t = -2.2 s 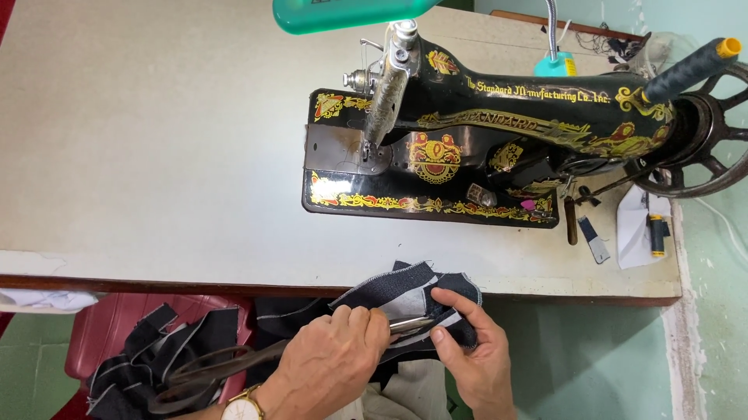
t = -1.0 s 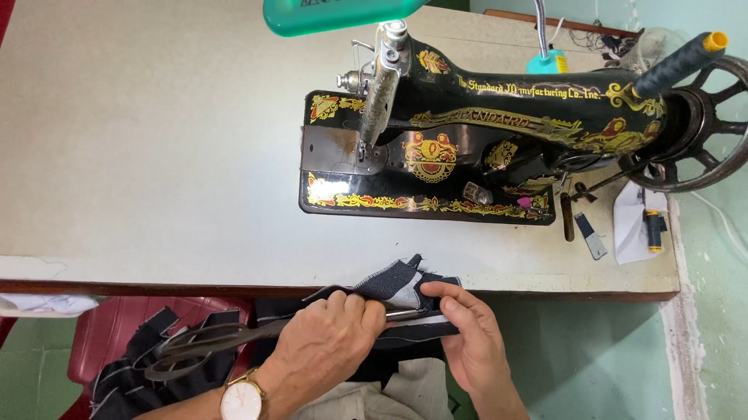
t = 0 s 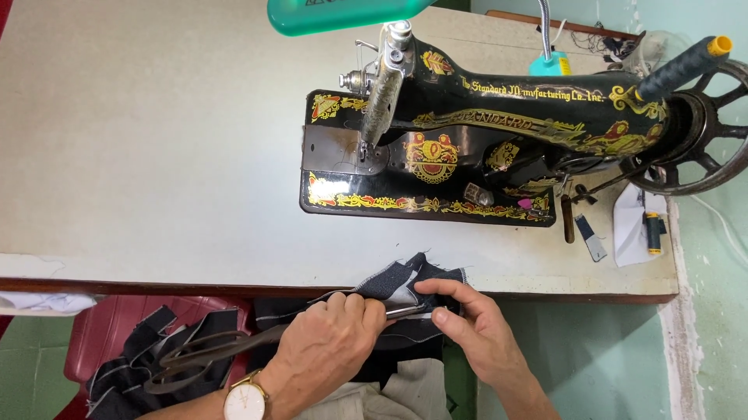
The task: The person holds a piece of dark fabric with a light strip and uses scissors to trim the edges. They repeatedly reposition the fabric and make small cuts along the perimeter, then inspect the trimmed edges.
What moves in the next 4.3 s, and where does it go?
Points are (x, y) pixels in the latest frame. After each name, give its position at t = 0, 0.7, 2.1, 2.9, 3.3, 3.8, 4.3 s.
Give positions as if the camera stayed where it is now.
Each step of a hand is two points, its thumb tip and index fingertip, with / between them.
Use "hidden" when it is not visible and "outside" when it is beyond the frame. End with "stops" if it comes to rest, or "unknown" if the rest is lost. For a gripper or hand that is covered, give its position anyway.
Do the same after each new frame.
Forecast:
large metal tailor's scissors: (284, 334) (284, 334) (282, 248) (308, 216) stops
dark denim piece with light strip: (407, 302) (410, 300) (404, 290) (468, 306) (437, 329) (430, 328) (440, 359)
left hand: (391, 320)/(362, 326) (380, 316)/(364, 320) (375, 248)/(355, 224) (415, 319)/(393, 329) (425, 318)/(405, 329) (386, 350)/(399, 340) (381, 364)/(406, 365)
right hand: (438, 309)/(416, 289) (434, 314)/(425, 280) (462, 303)/(469, 275) (521, 351)/(537, 312) (513, 355)/(461, 312) (518, 348)/(439, 299) unknown

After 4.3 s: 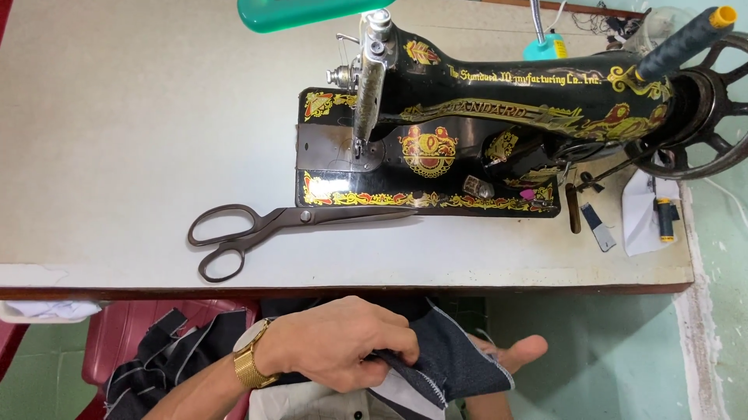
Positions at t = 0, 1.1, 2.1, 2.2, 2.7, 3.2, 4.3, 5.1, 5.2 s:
large metal tailor's scissors: (302, 216) (302, 216) (302, 216) (302, 216) (302, 216) (302, 216) (302, 216) (297, 339) (296, 348)
dark denim piece with light strip: (438, 359) (428, 331) (421, 323) (422, 325) (418, 322) (408, 307) (402, 316) (409, 311) (409, 309)
left hand: (377, 366)/(404, 365) (422, 317)/(424, 290) (423, 314)/(424, 288) (422, 310)/(423, 286) (409, 281)/(420, 273) (418, 323)/(427, 304) (361, 236)/(374, 211) (374, 329)/(378, 306) (374, 340)/(371, 322)

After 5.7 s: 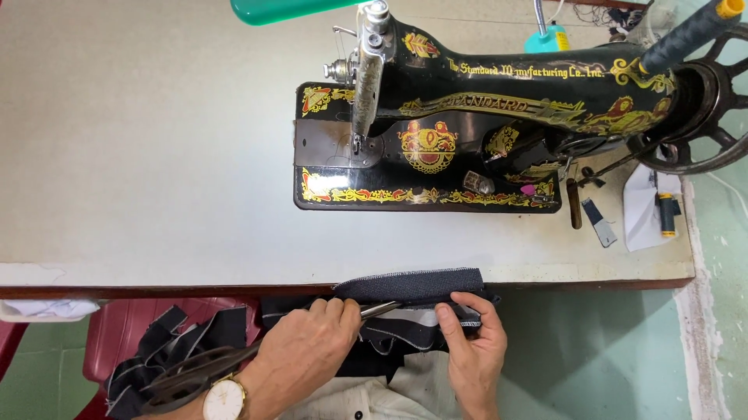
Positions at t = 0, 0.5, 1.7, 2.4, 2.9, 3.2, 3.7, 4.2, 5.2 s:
large metal tailor's scissors: (275, 346) (286, 342) (304, 333) (306, 322) (303, 325) (308, 332) stops
left hand: (342, 319)/(340, 329) (368, 321)/(350, 332) (388, 328)/(358, 329) (389, 325)/(362, 325) (385, 312)/(363, 322) (395, 323)/(369, 323) (396, 323)/(369, 326) (401, 322)/(372, 328) (400, 318)/(383, 288)
right hand: (442, 309)/(451, 296) (445, 310)/(455, 297) (427, 325)/(450, 308) (420, 328)/(444, 313) (440, 310)/(443, 307) (449, 316)/(465, 306) (447, 317)/(459, 302) (441, 318)/(454, 306) (441, 316)/(455, 309)

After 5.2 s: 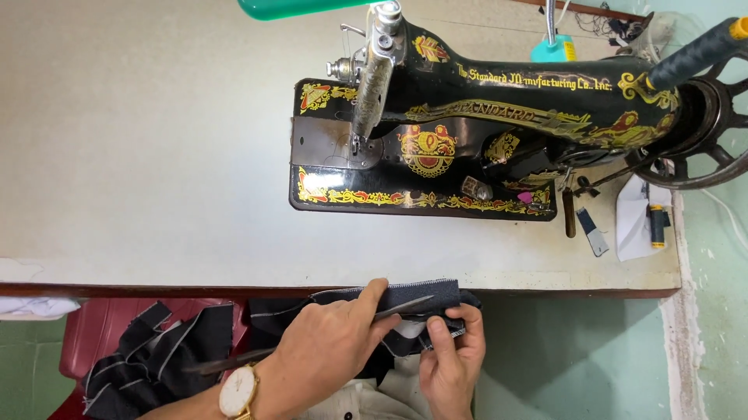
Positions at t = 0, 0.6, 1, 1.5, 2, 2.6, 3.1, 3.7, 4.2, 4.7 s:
large metal tailor's scissors: (306, 342) (325, 331) (311, 342) (303, 360) (302, 363) (303, 353) (298, 357) (314, 343) (309, 367) (305, 369)
left hand: (396, 323)/(380, 292) (396, 304)/(371, 322) (391, 324)/(376, 311) (378, 327)/(362, 336) (394, 335)/(363, 343) (393, 334)/(361, 342) (386, 333)/(363, 338) (391, 307)/(375, 311) (394, 339)/(372, 341) (388, 339)/(367, 338)
right hand: (436, 321)/(450, 314) (427, 326)/(437, 303) (433, 321)/(446, 307) (430, 326)/(445, 313) (425, 329)/(439, 317) (424, 328)/(438, 318) (428, 321)/(442, 305) (424, 332)/(432, 319) (428, 326)/(438, 316) (424, 328)/(439, 318)

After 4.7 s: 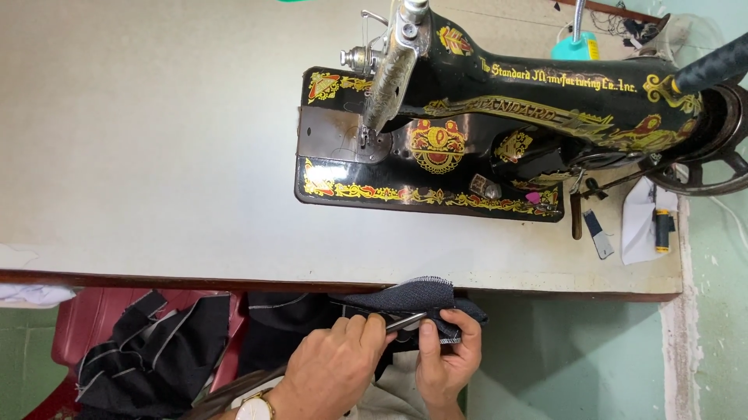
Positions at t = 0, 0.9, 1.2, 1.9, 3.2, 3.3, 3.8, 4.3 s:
large metal tailor's scissors: (307, 364) (307, 363) (307, 364) (308, 364) (306, 357) (302, 358) (284, 348) (280, 343)
left hand: (391, 336)/(370, 335) (395, 338)/(369, 331) (395, 337)/(369, 338) (396, 337)/(368, 335) (393, 333)/(368, 333) (386, 333)/(363, 336) (384, 335)/(361, 330) (384, 334)/(357, 326)

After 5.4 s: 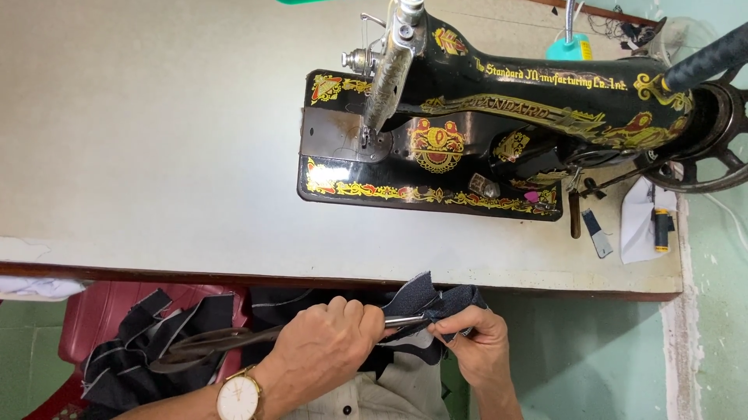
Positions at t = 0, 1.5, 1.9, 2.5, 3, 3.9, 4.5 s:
large metal tailor's scissors: (286, 334) (279, 328) (302, 259) (361, 186) stops
dark denim piece with light strip: (418, 317) (419, 314) (417, 324) (435, 335) (399, 347) (413, 333) (418, 333)
left hand: (390, 329)/(359, 334) (384, 320)/(348, 320) (398, 250)/(376, 230) (427, 246)/(453, 228) (400, 314)/(401, 313) (398, 329)/(382, 329) (400, 326)/(401, 328)
right hand: (435, 333)/(440, 329) (440, 324)/(443, 320) (447, 332)/(458, 330) (504, 327)/(483, 335) (456, 323)/(440, 304) (424, 326)/(415, 321) (437, 329)/(430, 290)

